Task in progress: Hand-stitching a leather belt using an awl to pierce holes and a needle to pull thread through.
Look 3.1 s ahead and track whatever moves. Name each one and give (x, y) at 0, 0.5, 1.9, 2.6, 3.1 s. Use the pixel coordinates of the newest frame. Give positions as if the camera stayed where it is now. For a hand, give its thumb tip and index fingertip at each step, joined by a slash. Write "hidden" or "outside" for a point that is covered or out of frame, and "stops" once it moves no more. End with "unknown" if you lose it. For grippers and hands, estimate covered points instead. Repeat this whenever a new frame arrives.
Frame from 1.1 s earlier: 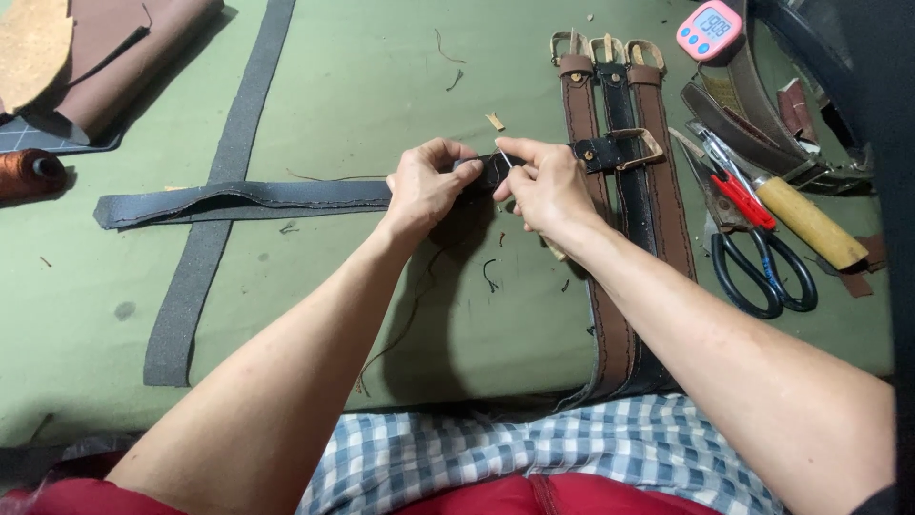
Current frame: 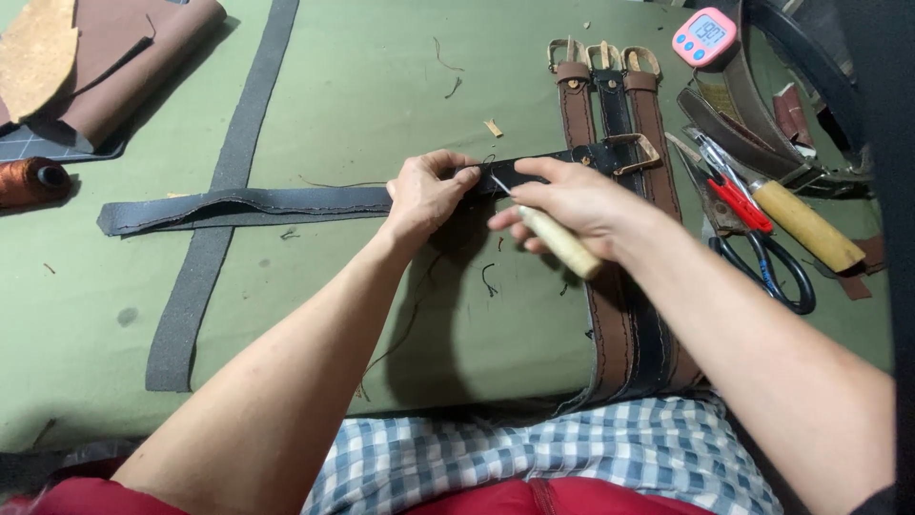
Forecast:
awl with pale wooden handle: (552, 236) (703, 229) stops
needle with brown thread: (415, 308) (415, 308) (415, 308) (429, 284) (430, 285)
left hand: (482, 170)/(478, 160) (490, 173)/(483, 160) (479, 173)/(486, 160) (489, 161)/(484, 163) (481, 157)/(470, 177)
right hand: (512, 195)/(521, 173) (659, 184)/(692, 127) (490, 160)/(501, 164) (489, 163)/(509, 168) (492, 165)/(502, 163)

